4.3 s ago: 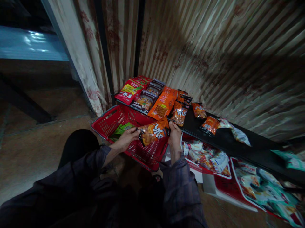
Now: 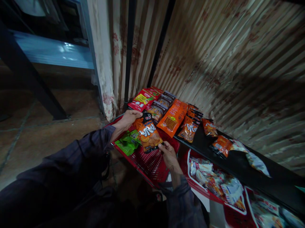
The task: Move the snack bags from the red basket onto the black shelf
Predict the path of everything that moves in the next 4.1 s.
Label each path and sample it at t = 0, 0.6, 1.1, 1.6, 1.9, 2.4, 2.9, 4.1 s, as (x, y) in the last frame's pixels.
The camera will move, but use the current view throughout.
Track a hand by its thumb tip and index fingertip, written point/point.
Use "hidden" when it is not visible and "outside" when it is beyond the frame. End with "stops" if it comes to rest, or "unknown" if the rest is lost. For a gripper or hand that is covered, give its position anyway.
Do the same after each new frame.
orange and black snack bag: (148, 133) (154, 130) (153, 130) (147, 134) (145, 132) (149, 133) (147, 138) (148, 135)
left hand: (145, 115)/(142, 116) (147, 113)/(145, 115) (146, 116)/(142, 117) (144, 118)/(143, 118) (140, 118)/(138, 117) (142, 119)/(140, 118) (141, 119)/(138, 120) (138, 127)/(139, 125)
right hand: (159, 145)/(161, 146) (159, 143)/(161, 143) (158, 144)/(159, 145) (149, 151)/(144, 150) (151, 148)/(150, 148) (158, 143)/(160, 145) (158, 143)/(160, 144) (158, 148)/(158, 135)

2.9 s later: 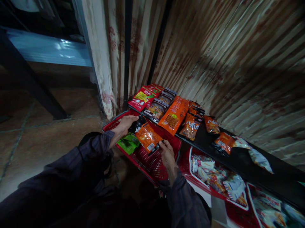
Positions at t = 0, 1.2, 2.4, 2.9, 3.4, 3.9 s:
orange and black snack bag: (147, 136) (149, 133) (176, 127) (212, 125) (225, 123) (219, 115)
left hand: (141, 117)/(138, 118) (138, 126)/(140, 123) (171, 133)/(165, 125) (201, 135)/(198, 125) (220, 131)/(214, 123) (214, 120)/(214, 116)
right hand: (159, 142)/(161, 142) (159, 146)/(158, 133) (184, 139)/(183, 134) (212, 139)/(209, 137) (223, 134)/(218, 135) (219, 123)/(216, 123)

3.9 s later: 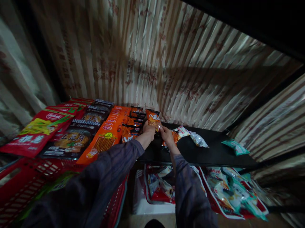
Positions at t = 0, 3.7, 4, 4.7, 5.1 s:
right hand: (160, 126)/(159, 127) (145, 149)/(143, 144) (124, 167)/(122, 156) (154, 159)/(156, 151) (182, 157)/(188, 152)

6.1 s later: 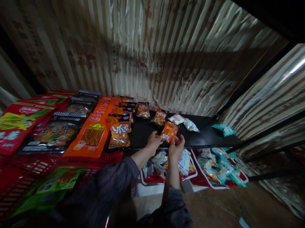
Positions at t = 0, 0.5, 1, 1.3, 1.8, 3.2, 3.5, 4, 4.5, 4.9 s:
orange and black snack bag: (169, 132) (150, 125) (133, 126) (127, 130) (129, 147) (139, 153) (137, 153) (137, 138) (139, 133) (139, 131)
left hand: (163, 136)/(160, 132) (145, 131)/(142, 131) (126, 130)/(124, 128) (115, 111)/(115, 113) (129, 124)/(128, 122) (129, 167)/(130, 153) (125, 164)/(127, 155) (129, 146)/(130, 139) (133, 141)/(134, 134) (135, 140)/(135, 132)
right hand: (173, 140)/(180, 134) (158, 134)/(163, 128) (140, 138)/(142, 133) (139, 140)/(141, 133) (152, 143)/(148, 136) (156, 135)/(157, 133) (155, 135)/(156, 133) (155, 135)/(150, 133) (144, 139)/(144, 133) (144, 138)/(145, 132)

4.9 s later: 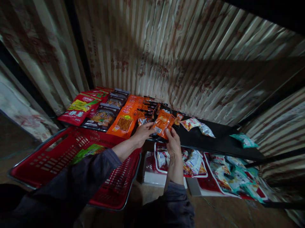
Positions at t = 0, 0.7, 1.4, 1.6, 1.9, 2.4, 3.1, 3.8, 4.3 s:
orange and black snack bag: (163, 123) (164, 121) (165, 116) (169, 115) (173, 118) (173, 120) (169, 116) (164, 112) (163, 112)
left hand: (159, 129)/(158, 124) (159, 129)/(157, 121) (163, 128)/(161, 120) (167, 125)/(167, 119) (171, 128)/(173, 125) (168, 127)/(167, 125) (164, 124)/(163, 119) (164, 119)/(163, 118) (164, 120)/(163, 120)
right hand: (166, 129)/(166, 125) (167, 129)/(165, 126) (169, 128)/(168, 123) (173, 128)/(172, 122) (172, 129)/(174, 124) (176, 129)/(174, 127) (171, 127)/(173, 123) (167, 121)/(167, 117) (167, 123)/(167, 119)

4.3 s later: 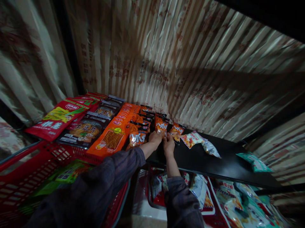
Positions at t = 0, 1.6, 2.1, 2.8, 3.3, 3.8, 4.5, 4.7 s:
orange and black snack bag: (176, 132) (179, 138) (177, 151) (171, 163) (143, 175) (122, 190) (119, 192) (111, 183)
left hand: (163, 134)/(160, 134) (170, 149)/(171, 144) (173, 159)/(173, 157) (167, 167)/(165, 167) (145, 164)/(143, 150) (128, 185)/(130, 169) (119, 198)/(123, 181) (111, 182)/(115, 169)
right hand: (165, 137)/(165, 133) (182, 149)/(182, 143) (182, 166)/(180, 157) (177, 172)/(178, 172) (149, 194)/(158, 165) (145, 175)/(144, 164) (145, 166)/(143, 166) (138, 172)/(134, 163)

